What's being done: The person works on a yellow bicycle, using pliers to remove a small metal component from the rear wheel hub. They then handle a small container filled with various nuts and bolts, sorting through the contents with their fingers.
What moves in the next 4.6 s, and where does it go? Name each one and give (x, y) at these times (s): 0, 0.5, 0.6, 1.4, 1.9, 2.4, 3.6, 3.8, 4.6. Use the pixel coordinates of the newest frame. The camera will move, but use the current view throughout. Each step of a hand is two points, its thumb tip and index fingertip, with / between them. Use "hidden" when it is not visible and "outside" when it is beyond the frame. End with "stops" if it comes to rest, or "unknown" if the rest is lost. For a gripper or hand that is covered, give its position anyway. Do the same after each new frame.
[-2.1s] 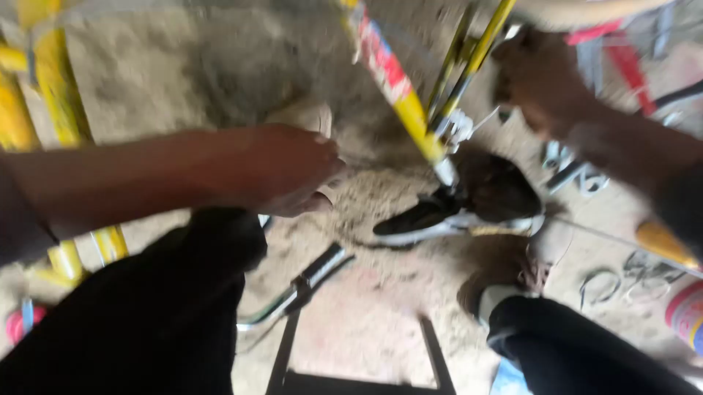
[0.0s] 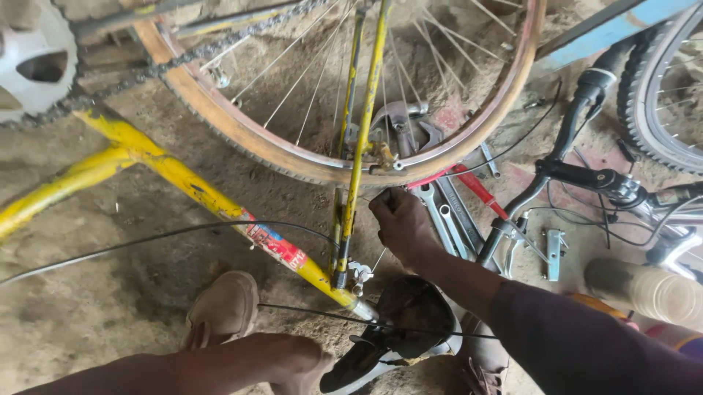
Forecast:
thin steel brake cable: (381, 257) (390, 247) (393, 244) (410, 224) (404, 206) (416, 214) hidden hidden (422, 253)
left hand: outside/(337, 390) (355, 299)/(357, 260) (363, 275)/(364, 247) (390, 256)/(398, 257) (395, 234)/(401, 242) (391, 235)/(397, 248) (382, 230)/(391, 238) stops
right hand: (375, 200)/(376, 210) (377, 215)/(381, 217) (387, 218)/(391, 223) (433, 201)/(432, 206) (423, 228)/(410, 232) (449, 180)/(442, 187) (389, 252)/(383, 240) (389, 268)/(387, 258) (436, 210)/(431, 206)

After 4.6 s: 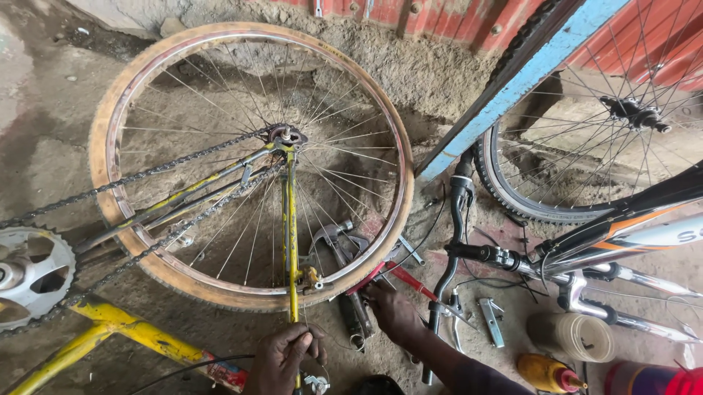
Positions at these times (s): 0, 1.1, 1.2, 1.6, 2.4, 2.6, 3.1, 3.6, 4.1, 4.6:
small metal cable clamp bolt: hidden hidden hidden hidden (316, 341) (317, 340) (301, 329) (317, 339) (309, 333) (307, 333)
thin steel brake cable: (358, 346) (335, 307) (333, 311) (324, 328) (310, 322) (311, 323) (316, 326) (317, 320) (317, 320) (316, 326)
left hand: (309, 339)/(322, 343) (319, 342)/(334, 337) (317, 342)/(333, 339) (308, 338)/(319, 336) (313, 333)/(319, 328) (314, 335)/(317, 321) (296, 336)/(296, 323) (309, 352)/(310, 333) (305, 346)/(301, 333) (302, 342)/(297, 333)
right hand: (370, 297)/(365, 294) (364, 294)/(356, 286) (356, 298)/(346, 289) (338, 327)/(333, 309) (322, 345)/(320, 329) (322, 342)/(322, 330) (327, 343)/(326, 333) (325, 339)/(325, 332) (326, 340)/(324, 330) (322, 343)/(325, 336)

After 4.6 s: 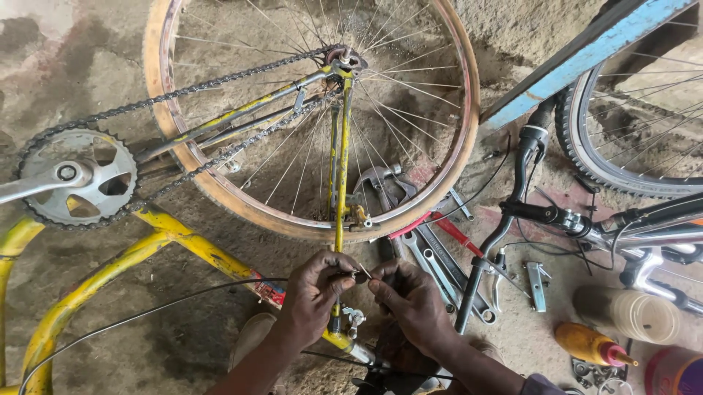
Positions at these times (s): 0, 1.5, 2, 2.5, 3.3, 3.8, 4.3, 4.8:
small metal cable clamp bolt: (360, 276) (364, 277) (365, 278) (366, 276) (353, 266) (374, 245) hidden hidden
thin steel brake cable: (367, 272) (371, 265) (372, 265) (374, 265) (377, 242) hidden hidden hidden
left hand: (354, 284)/(350, 274) (360, 290)/(349, 284) (362, 293)/(354, 284) (363, 293)/(360, 269) (356, 282)/(352, 261) (373, 279)/(376, 231) unknown
right hand: (372, 290)/(374, 283) (372, 284)/(371, 283) (372, 284)/(370, 283) (374, 283)/(372, 282) (378, 255)/(379, 260) (456, 267)/(460, 271) unknown

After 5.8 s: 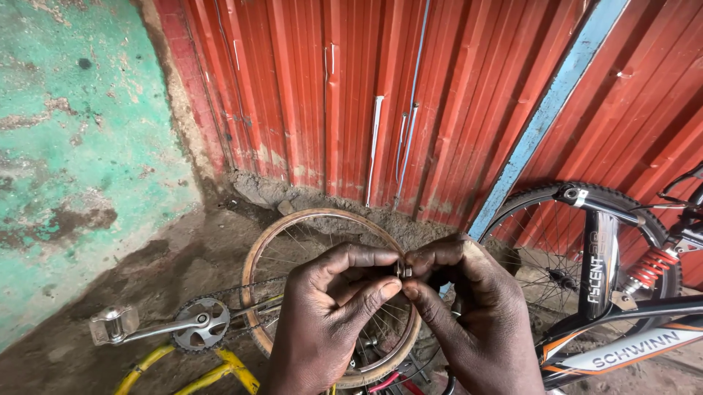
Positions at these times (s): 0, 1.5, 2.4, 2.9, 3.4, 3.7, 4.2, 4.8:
small metal cable clamp bolt: (403, 269) (411, 282) (414, 281) (413, 277) (409, 278) (409, 278) (411, 275) (413, 289)
left hand: (395, 292)/(394, 266) (404, 310)/(399, 282) (407, 309)/(399, 281) (411, 302)/(402, 274) (407, 307)/(392, 285) (414, 309)/(393, 278) (406, 297)/(395, 283) (396, 292)/(402, 289)
right hand: (408, 293)/(413, 271) (417, 299)/(418, 280) (416, 294)/(422, 277) (415, 295)/(421, 275) (408, 297)/(419, 282) (410, 294)/(421, 282) (409, 297)/(424, 274) (409, 304)/(422, 295)

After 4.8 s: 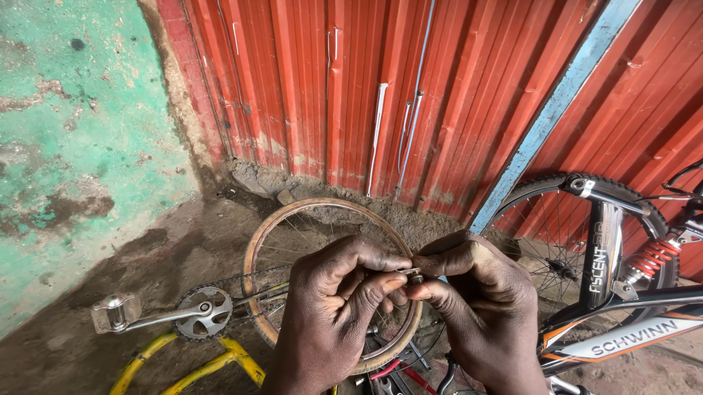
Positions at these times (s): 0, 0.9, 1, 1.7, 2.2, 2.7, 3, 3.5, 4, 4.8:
red-handled pliers: (386, 370) (386, 370) (386, 370) (386, 370) (386, 370) (386, 370) (410, 339) (480, 283) (420, 268) (418, 256)
small metal cable clamp bolt: (412, 275) (410, 274) (408, 272) (375, 280) (366, 280) (354, 294) (349, 286) (356, 267) (348, 268) (356, 260)
left hand: (395, 279)/(401, 276) (398, 283)/(395, 268) (397, 283)/(393, 267) (373, 290)/(365, 282) (363, 289)/(368, 282) (346, 302)/(352, 293) (342, 294)/(349, 286) (356, 277)/(359, 277) (341, 280)/(349, 273) (350, 265)/(356, 258)
right hand: (408, 291)/(422, 282) (404, 295)/(441, 285) (402, 295)/(438, 288) (412, 279)/(414, 279) (414, 373)/(411, 372) (379, 347)/(376, 358) (404, 339)/(397, 346) (456, 339)/(454, 289) (418, 312)/(407, 300) (419, 294)/(434, 296)

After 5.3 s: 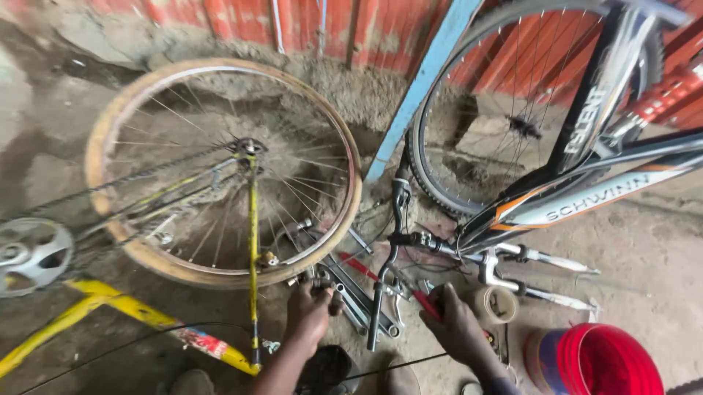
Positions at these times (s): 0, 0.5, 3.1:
red-handled pliers: (421, 298) (418, 334) hidden
left hand: (331, 287)/(330, 283) (356, 314)/(357, 310) (261, 190)/(257, 188)
right hand: (425, 309)/(434, 300) (430, 365)/(426, 347) unknown

